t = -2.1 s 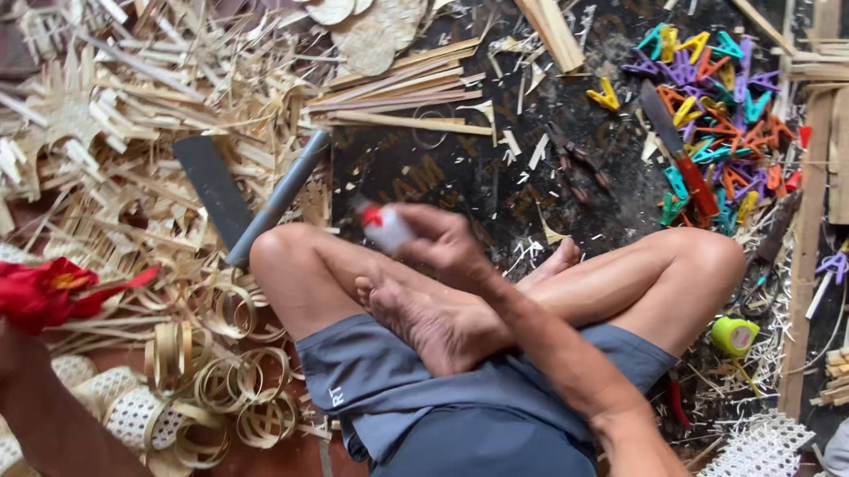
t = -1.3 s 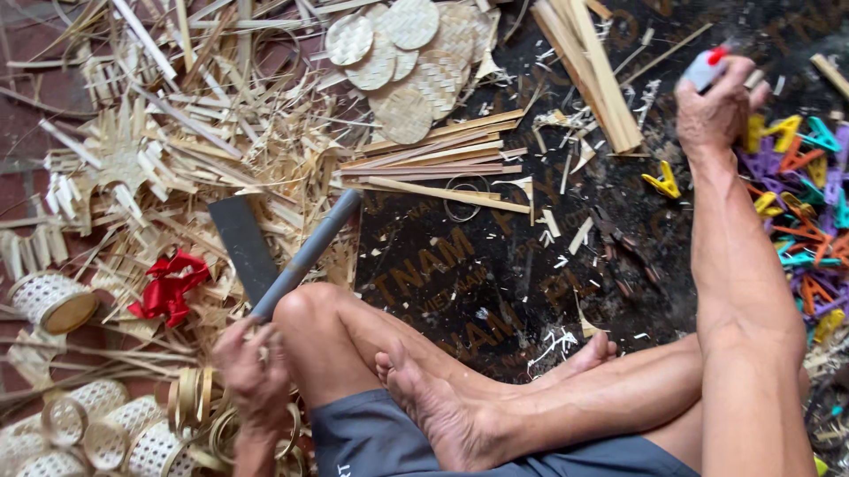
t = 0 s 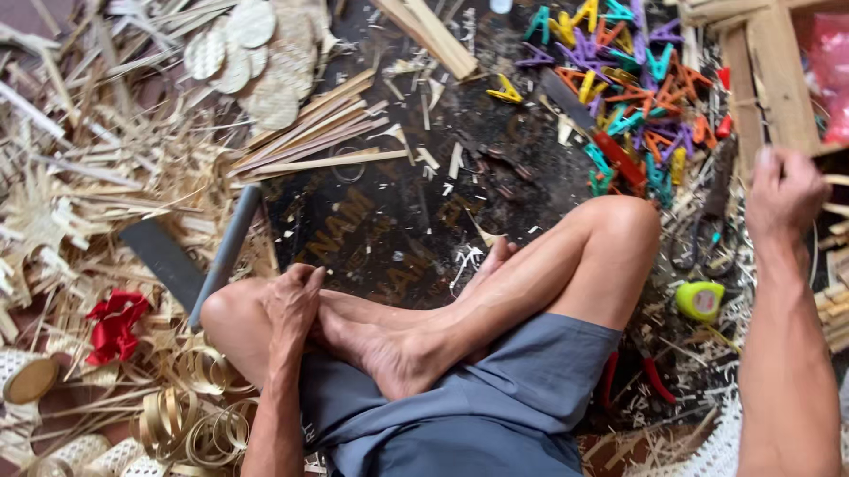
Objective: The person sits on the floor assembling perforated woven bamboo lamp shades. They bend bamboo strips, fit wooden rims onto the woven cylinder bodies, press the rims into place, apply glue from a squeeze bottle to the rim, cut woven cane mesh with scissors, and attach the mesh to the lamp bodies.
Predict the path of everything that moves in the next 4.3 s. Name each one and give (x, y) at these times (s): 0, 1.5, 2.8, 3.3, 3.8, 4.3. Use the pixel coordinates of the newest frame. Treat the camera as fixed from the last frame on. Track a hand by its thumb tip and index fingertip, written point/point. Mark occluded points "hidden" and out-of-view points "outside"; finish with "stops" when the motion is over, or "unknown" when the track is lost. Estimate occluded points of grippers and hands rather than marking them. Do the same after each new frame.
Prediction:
woven cane mesh strip: (727, 444) outside (316, 263) (315, 251) (296, 281) (302, 296)
dark metal scissors: (708, 212) hidden (709, 204) (581, 274) (419, 288) (427, 274)
left hand: (319, 269)/(311, 272) (345, 250)/(323, 220) (364, 266)/(385, 272) (371, 246)/(383, 221) (360, 262)/(369, 232) (372, 266)/(379, 242)
right hand: (777, 163)/(767, 164) outside (691, 226)/(728, 197) (568, 316)/(568, 266) (437, 328)/(426, 273) (438, 310)/(431, 284)

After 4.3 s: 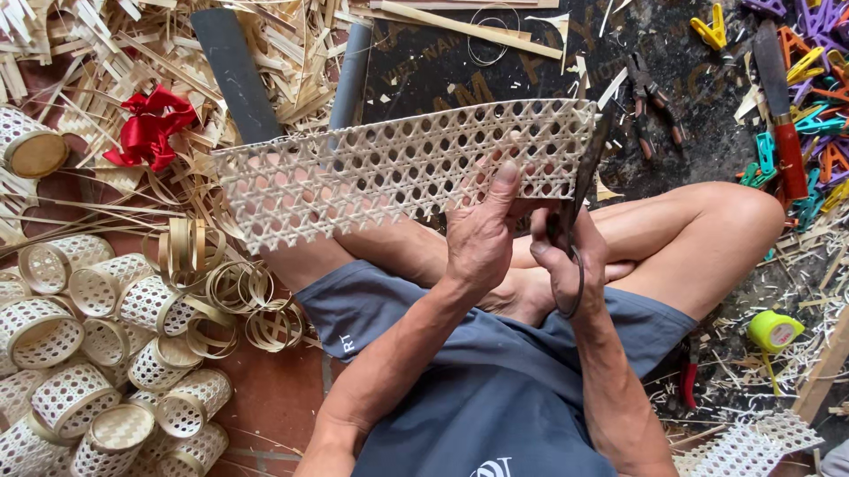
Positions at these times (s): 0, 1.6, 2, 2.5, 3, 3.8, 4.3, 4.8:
woven cane mesh strip: (405, 172) (491, 174) (501, 228) (429, 268) (434, 287) (310, 301) (306, 321) (286, 322)
bamboo rim ring: hidden hidden hidden hidden hidden hidden (267, 212) (205, 215)
left hand: (504, 169)/(515, 146) (549, 197)/(560, 211) (460, 217)/(530, 201) (405, 239)/(417, 214) (411, 296)/(445, 263) (319, 312)/(276, 289) (335, 326)/(261, 314) (330, 331)/(241, 315)

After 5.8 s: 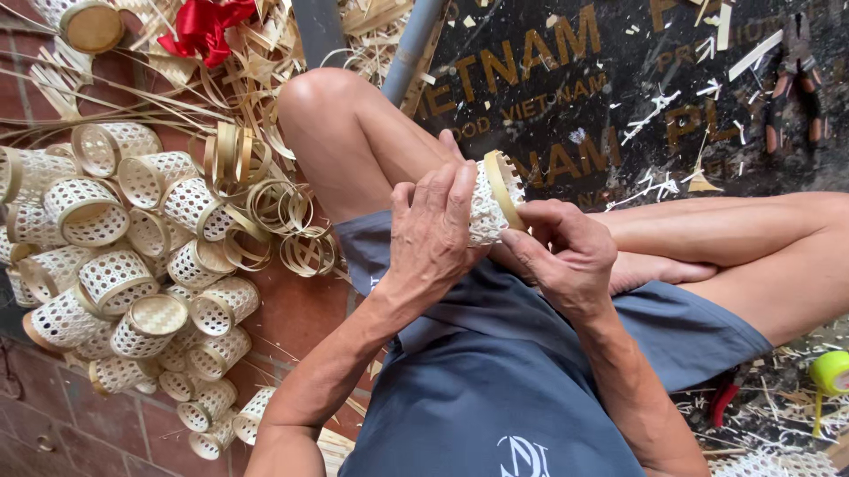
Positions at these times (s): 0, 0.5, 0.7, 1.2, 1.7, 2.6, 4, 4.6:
woven cane mesh strip: (484, 203) (503, 200) (510, 193) (497, 190) (515, 122) (587, 114) (578, 155) (583, 164)
bamboo rim ring: (504, 191) (507, 198) (519, 190) (485, 188) (538, 92) (592, 102) (585, 136) (586, 149)
left hand: (489, 228)/(470, 163) (486, 215)/(479, 163) (494, 208)/(491, 155) (489, 231)/(475, 141) (562, 119)/(519, 76) (569, 93)/(580, 68) (556, 123)/(572, 112) (578, 152)/(583, 140)
right hand: (508, 235)/(521, 211) (513, 245)/(517, 233) (517, 244)/(530, 238) (491, 227)/(514, 146) (520, 168)/(566, 101) (617, 108)/(637, 78) (601, 115)/(608, 105) (590, 133)/(600, 126)

